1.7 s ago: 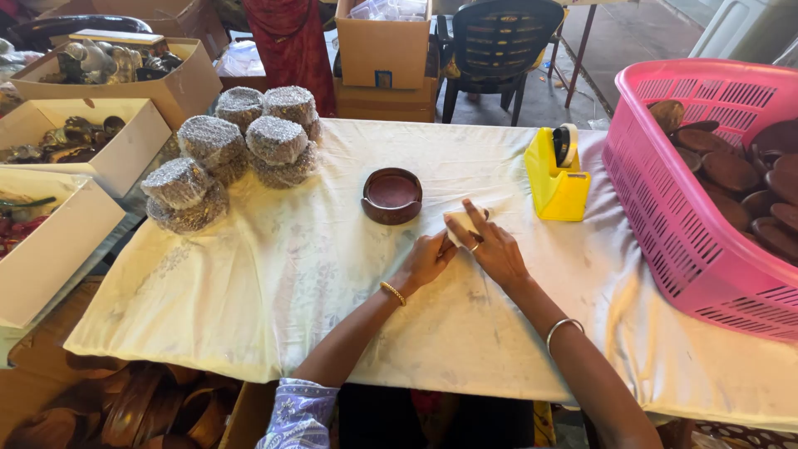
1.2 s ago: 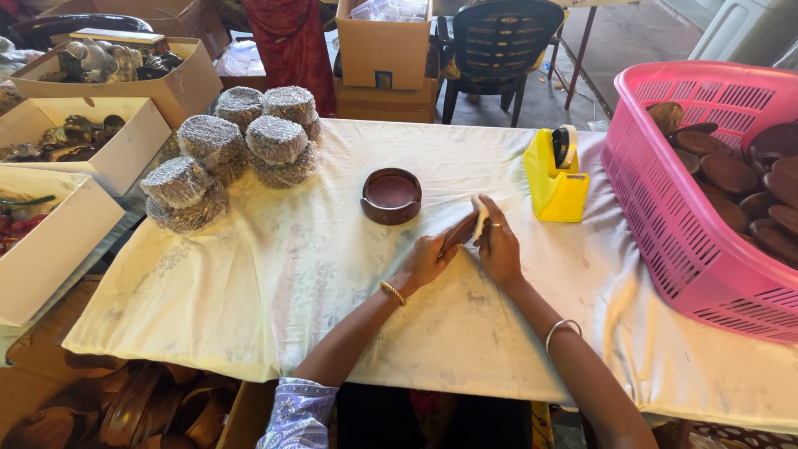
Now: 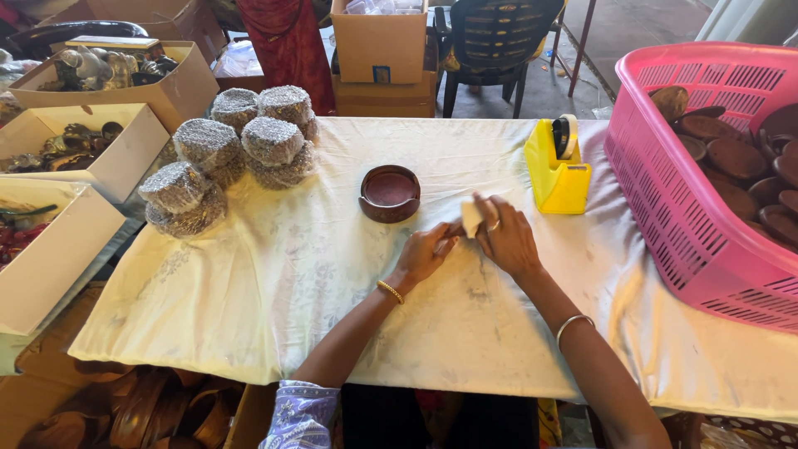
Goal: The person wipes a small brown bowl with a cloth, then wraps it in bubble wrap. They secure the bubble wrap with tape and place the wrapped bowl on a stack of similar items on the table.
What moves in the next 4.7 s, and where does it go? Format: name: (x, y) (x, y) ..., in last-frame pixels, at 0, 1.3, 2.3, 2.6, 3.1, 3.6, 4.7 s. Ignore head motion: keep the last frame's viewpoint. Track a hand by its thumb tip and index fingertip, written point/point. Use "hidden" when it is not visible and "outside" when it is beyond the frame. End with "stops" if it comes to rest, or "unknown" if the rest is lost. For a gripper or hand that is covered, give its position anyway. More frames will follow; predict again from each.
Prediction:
small folded beige cloth: (473, 217) (480, 209) (470, 211) (485, 209) (457, 223) (490, 212) (466, 213)
left hand: (456, 239)/(450, 232) (459, 242)/(451, 230) (457, 237)/(458, 217) (459, 238)/(460, 217) (458, 244)/(449, 243) (465, 245)/(462, 217) (461, 241)/(459, 226)
right hand: (482, 227)/(477, 194) (481, 221)/(480, 189) (468, 227)/(464, 195) (480, 213)/(479, 203) (463, 240)/(444, 211) (483, 213)/(479, 203) (466, 222)/(459, 195)

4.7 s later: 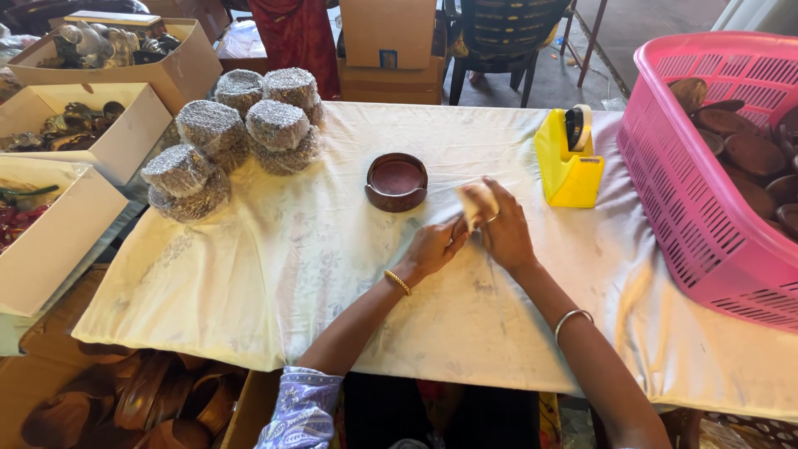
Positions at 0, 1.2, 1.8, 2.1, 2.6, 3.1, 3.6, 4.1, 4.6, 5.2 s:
small round brown wooden dish: (463, 223) (479, 212) (463, 227) (469, 215) (459, 228) (469, 216) (463, 225) (459, 228) (471, 220) (466, 220)
small folded beige cloth: (475, 205) (504, 201) (467, 209) (487, 197) (470, 205) (487, 196) (468, 206) (468, 214) (486, 196) (480, 198)
left hand: (469, 233)/(467, 218) (472, 234)/(469, 214) (469, 233)/(464, 229) (467, 231)/(464, 222) (468, 233)/(464, 228) (467, 231)/(469, 219) (465, 234)/(457, 234) (467, 236)/(455, 238) (466, 236)/(474, 220) (465, 234)/(469, 225)
right hand: (475, 214)/(469, 186) (501, 204)/(501, 190) (492, 218)/(472, 191) (503, 223)/(497, 186) (484, 228)/(465, 205) (503, 212)/(492, 178) (474, 228)/(455, 201) (465, 231)/(462, 200) (496, 198)/(481, 184) (490, 202)/(481, 187)

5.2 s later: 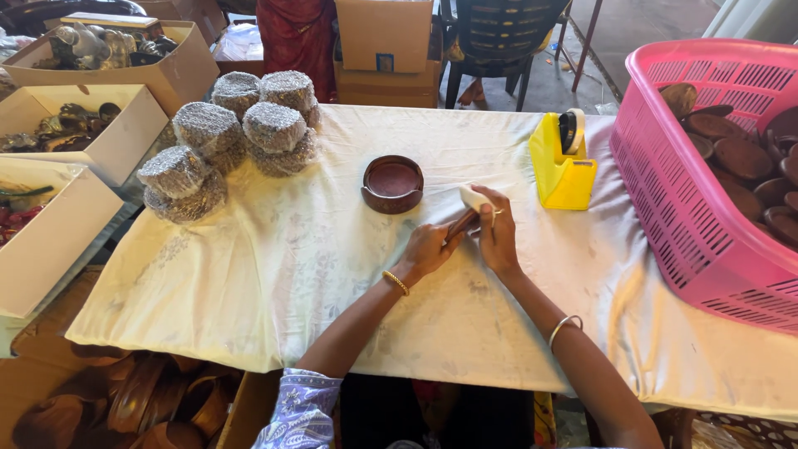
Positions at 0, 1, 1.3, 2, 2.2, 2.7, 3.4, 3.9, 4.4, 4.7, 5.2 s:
small folded beige cloth: (476, 200) (485, 197) (470, 200) (479, 196) (488, 196) (462, 213) (461, 205) (466, 203) (470, 193) (487, 195) (467, 195)
left hand: (462, 235)/(465, 227) (465, 235)/(456, 234) (463, 233)/(460, 226) (464, 234)/(454, 232) (464, 235)/(455, 231) (463, 237)/(456, 232) (461, 232)/(454, 229) (458, 235)/(451, 231) (463, 234)/(458, 224) (466, 238)/(457, 227) (463, 231)/(467, 205)
right hand: (486, 204)/(477, 189) (493, 205)/(493, 179) (472, 221)/(466, 185) (489, 210)/(481, 183) (496, 200)/(489, 187) (472, 228)/(453, 204) (465, 225)/(453, 194) (458, 228)/(448, 203) (478, 203)/(474, 184) (502, 200)/(491, 195) (477, 208)/(471, 181)

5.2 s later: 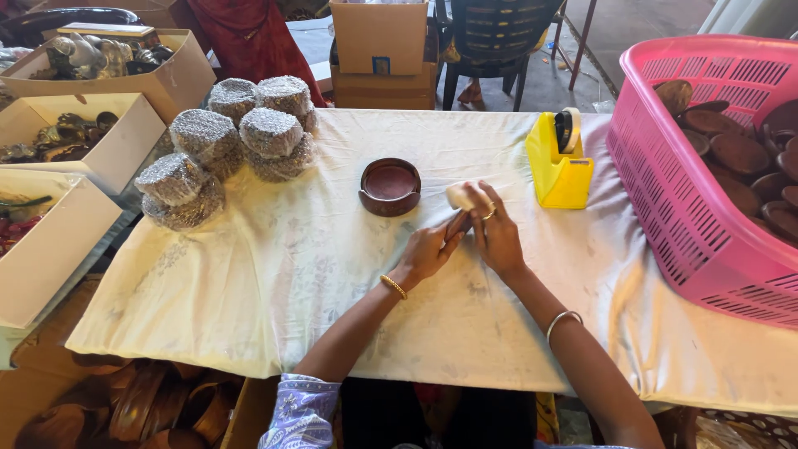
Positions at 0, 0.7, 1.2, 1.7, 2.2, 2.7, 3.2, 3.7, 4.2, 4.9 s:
small folded beige cloth: (463, 197) (453, 203) (474, 194) (480, 212) (453, 222) (453, 207) (468, 212) (476, 211) (482, 206) (454, 213)
left hand: (461, 233)/(464, 207) (454, 237)/(450, 239) (459, 232)/(462, 210) (447, 218)/(448, 220) (440, 214)/(458, 215) (438, 214)/(458, 217) (440, 216)/(457, 210) (464, 244)/(459, 206) (469, 254)/(466, 218) (462, 250)/(455, 220)
right hand: (474, 210)/(467, 183) (456, 231)/(440, 205) (480, 208)/(482, 182) (473, 217)/(489, 219) (460, 247)/(455, 224) (448, 231)/(442, 204) (464, 217)/(472, 199) (477, 218)/(477, 191) (485, 221)/(482, 189) (456, 242)/(446, 218)

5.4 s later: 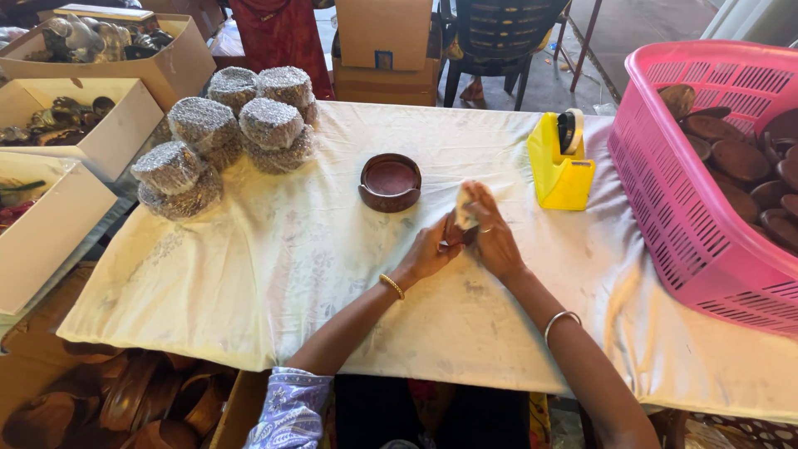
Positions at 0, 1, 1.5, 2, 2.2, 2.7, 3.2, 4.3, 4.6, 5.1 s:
small folded beige cloth: (466, 208) (481, 211) (468, 210) (480, 211) (483, 211) (484, 205) (456, 211) (470, 216) (479, 210) (480, 214)
left hand: (463, 246)/(459, 218) (469, 249)/(465, 231) (460, 249)/(458, 226) (470, 249)/(466, 220) (474, 251)/(470, 231) (464, 241)/(459, 232) (455, 247)/(449, 244) (464, 245)/(454, 240) (464, 240)/(459, 233) (470, 250)/(466, 231)
right hand: (469, 229)/(467, 204) (485, 222)/(475, 196) (472, 230)/(463, 191) (478, 221)/(478, 192) (483, 220)/(477, 195) (486, 216)/(488, 182) (455, 235)/(435, 208) (467, 236)/(454, 209) (475, 227)/(479, 187) (482, 222)/(486, 181)

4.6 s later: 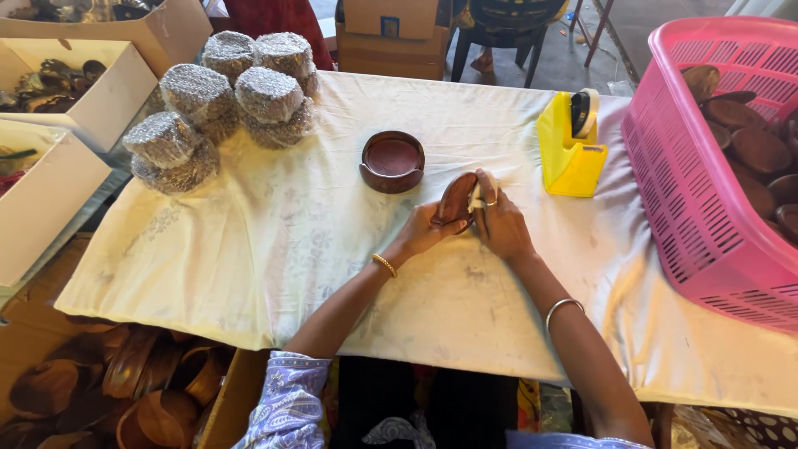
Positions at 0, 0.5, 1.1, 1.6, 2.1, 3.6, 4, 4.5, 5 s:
small round brown wooden dish: (458, 201) (461, 210) (454, 207) (458, 205) (459, 201) (465, 217) (470, 214) (465, 219) (468, 227)
small folded beige cloth: (481, 193) (483, 197) (474, 194) (479, 181) (480, 183) (478, 199) (493, 183) (472, 183) (459, 214)
left hand: (465, 224)/(460, 216) (470, 234)/(467, 215) (435, 190)/(455, 197) (437, 189)/(453, 194) (437, 186)/(455, 189) (462, 210)/(467, 204) (473, 234)/(472, 200) (471, 237)/(466, 226) (473, 243)/(468, 231)
right hand: (476, 210)/(483, 169) (484, 206)/(491, 163) (484, 201)/(475, 171) (484, 200)/(471, 183) (478, 203)/(483, 175) (469, 224)/(469, 204) (487, 204)/(494, 187) (454, 227)/(459, 183) (461, 222)/(458, 203)

